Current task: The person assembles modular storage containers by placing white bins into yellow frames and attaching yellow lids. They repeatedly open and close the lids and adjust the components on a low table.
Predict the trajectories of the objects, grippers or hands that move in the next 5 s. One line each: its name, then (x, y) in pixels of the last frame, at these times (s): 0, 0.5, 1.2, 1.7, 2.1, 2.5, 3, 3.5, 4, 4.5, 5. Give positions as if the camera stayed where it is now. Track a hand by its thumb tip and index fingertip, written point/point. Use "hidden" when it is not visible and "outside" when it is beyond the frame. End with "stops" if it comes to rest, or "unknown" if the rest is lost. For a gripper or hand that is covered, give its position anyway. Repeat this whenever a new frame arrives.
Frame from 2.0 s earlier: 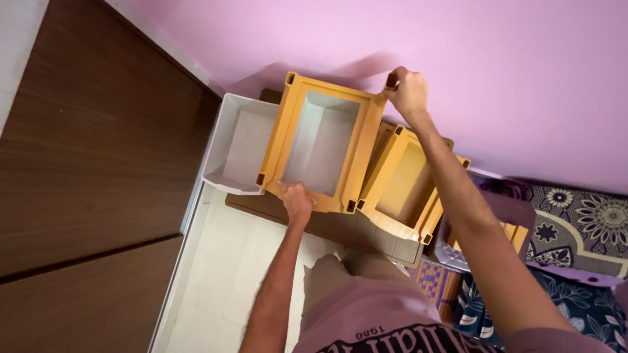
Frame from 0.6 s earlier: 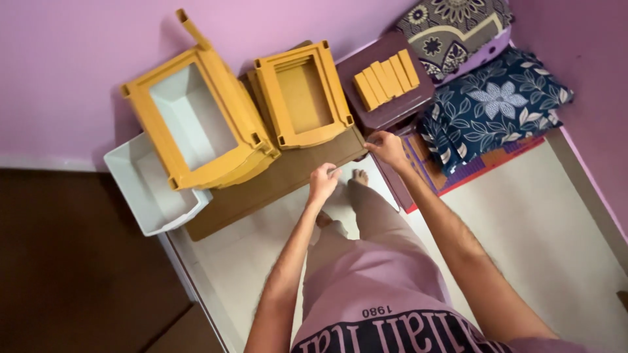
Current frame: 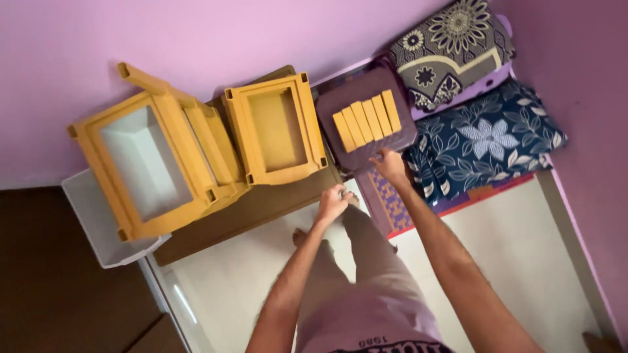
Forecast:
yellow plastic post: (361, 123) (367, 109) (366, 114) (329, 121) (264, 177) (199, 225) (131, 210) (55, 131) (48, 110) (45, 112) (63, 117)
left hand: (351, 193)/(346, 186) (367, 154)/(352, 139) (358, 144)/(347, 141) (329, 142)/(334, 139) (278, 190)/(263, 182) (200, 231)/(210, 224) (155, 217)/(160, 208) (159, 197)/(147, 183) (148, 185)/(161, 191) (155, 183)/(161, 196) (167, 180)/(173, 191)
right hand: (369, 157)/(378, 150) (362, 126)/(377, 114) (362, 125)/(370, 127) (333, 131)/(332, 131) (268, 154)/(271, 150) (202, 202)/(212, 197) (137, 190)/(134, 169) (79, 117)/(79, 90) (81, 98)/(75, 81) (86, 103)/(78, 86) (101, 101)/(92, 93)

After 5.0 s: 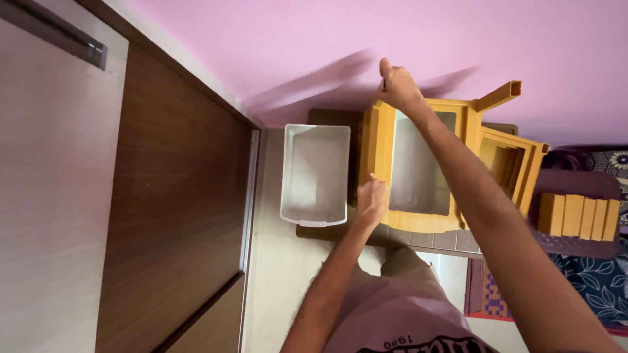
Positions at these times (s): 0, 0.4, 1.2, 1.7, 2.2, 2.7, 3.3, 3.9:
yellow plastic post: (383, 90) (387, 89) (414, 112) stops
yellow plastic post: hidden hidden hidden hidden hidden (585, 222) (571, 208) (580, 210)
left hand: (382, 183)/(379, 195) (388, 183)/(385, 198) (383, 187)/(381, 193) (428, 224)/(415, 218) (518, 266)/(508, 256) (526, 264)/(518, 252) (520, 258)/(509, 247) (514, 258)/(502, 245)
right hand: (382, 84)/(386, 74) (385, 93)/(388, 81) (388, 160)/(411, 127) (486, 235)/(508, 229) (533, 262)/(548, 263) (550, 239)/(570, 238) (534, 221)/(564, 219) (560, 219)/(583, 219)

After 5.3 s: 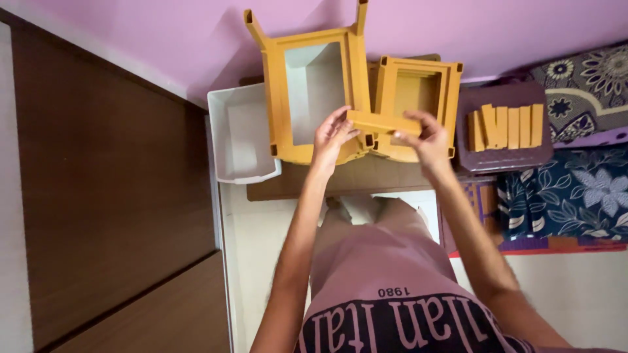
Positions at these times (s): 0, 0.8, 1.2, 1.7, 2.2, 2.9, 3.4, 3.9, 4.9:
yellow plastic post: (384, 123) (381, 129) (370, 131) (366, 126) (368, 126) (354, 132) stops
yellow plastic post: (489, 126) (489, 126) (489, 126) (489, 126) (489, 126) (489, 126) (489, 126) (472, 106) (472, 102)
left hand: (350, 121)/(350, 107) (355, 152)/(356, 134) (357, 164)/(359, 134) (357, 164)/(356, 131) (356, 166)/(356, 134) (374, 177)/(362, 149) (437, 175)/(433, 148) (453, 153)/(444, 131) (454, 128)/(459, 97)
right hand: (396, 134)/(404, 113) (384, 134)/(393, 110) (369, 138)/(373, 119) (366, 135)/(371, 119) (368, 135)/(373, 117) (392, 170)/(407, 146) (451, 160)/(462, 153) (450, 140)/(463, 124) (474, 120)/(481, 110)

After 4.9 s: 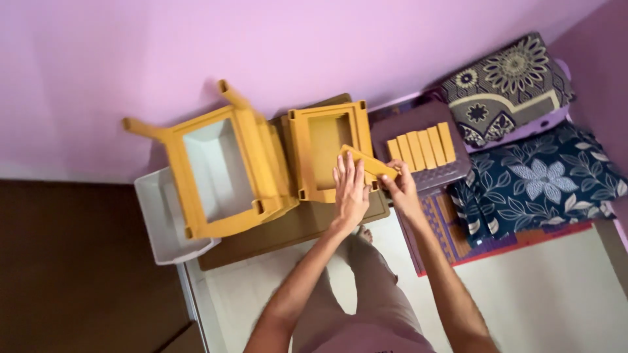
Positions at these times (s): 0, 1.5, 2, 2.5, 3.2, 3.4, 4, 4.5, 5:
yellow plastic post: (261, 206) (261, 206) (261, 206) (261, 206) (261, 206) (261, 206) (269, 200) stops
yellow plastic post: (370, 165) (194, 232) (192, 223) (189, 225) (193, 218) (189, 218) (195, 209) stops
left hand: (368, 186)/(361, 160) (207, 244)/(194, 228) (206, 237)/(196, 219) (196, 238)/(186, 221) (180, 212)/(173, 201) (189, 202)/(182, 195) (190, 192)/(196, 198) (191, 200)/(192, 204) (189, 194)/(191, 195)
right hand: (383, 176)/(387, 166) (192, 234)/(194, 217) (188, 232)/(189, 215) (186, 232)/(187, 217) (202, 225)/(202, 211) (212, 207)/(216, 185) (257, 177)/(276, 164) (256, 181)/(275, 178) (257, 179)/(276, 177)

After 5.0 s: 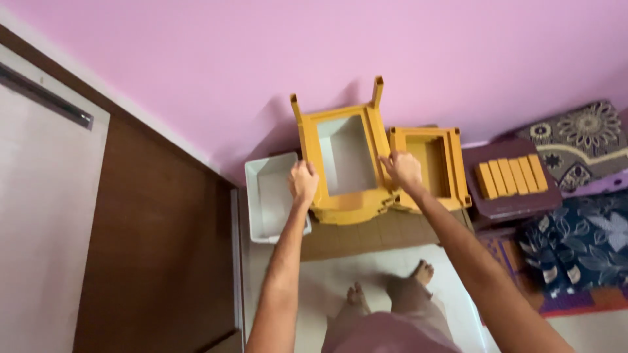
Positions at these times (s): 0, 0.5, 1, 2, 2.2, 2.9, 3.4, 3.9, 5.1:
yellow plastic post: (391, 174) (395, 188) (399, 176) (402, 178) (403, 180) (404, 178) stops
yellow plastic post: (309, 183) (307, 199) (306, 192) (310, 197) stops
left hand: (310, 163)/(307, 166) (313, 199)/(298, 188) (311, 190)/(304, 186) (315, 198)/(308, 189) (312, 199)/(307, 192) (307, 205)/(302, 197) (315, 193)/(300, 190) (279, 98)/(287, 117) (273, 195)/(268, 198)
right hand: (379, 157)/(391, 161) (384, 192)/(400, 166) (402, 170)/(400, 166) (406, 176)/(404, 170) (405, 177)/(406, 174) (404, 186)/(409, 176) (411, 186)/(408, 168) (372, 96)/(374, 89) (372, 117)/(375, 101)

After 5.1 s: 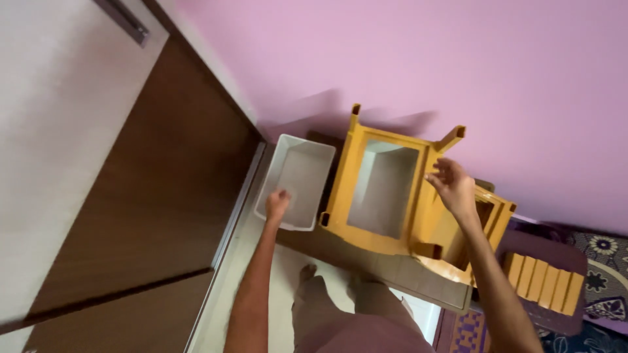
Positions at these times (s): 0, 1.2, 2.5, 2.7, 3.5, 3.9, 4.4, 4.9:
white plastic bin: (297, 182) (299, 186) (298, 186) (296, 180) (315, 153) (397, 202) (419, 207) (397, 201)
left hand: (292, 189)/(287, 189) (269, 214)/(261, 208) (264, 210)/(264, 208) (259, 209)/(259, 205) (248, 210)/(247, 204) (315, 244)/(315, 238) (348, 258)/(346, 253) (342, 247)/(339, 243)
right hand: (426, 176)/(439, 161) (302, 225)/(313, 227) (310, 225)/(314, 222) (310, 226)/(315, 222) (348, 242)/(353, 238) (424, 294)/(423, 297) (450, 298)/(446, 298) (434, 274)/(428, 273)

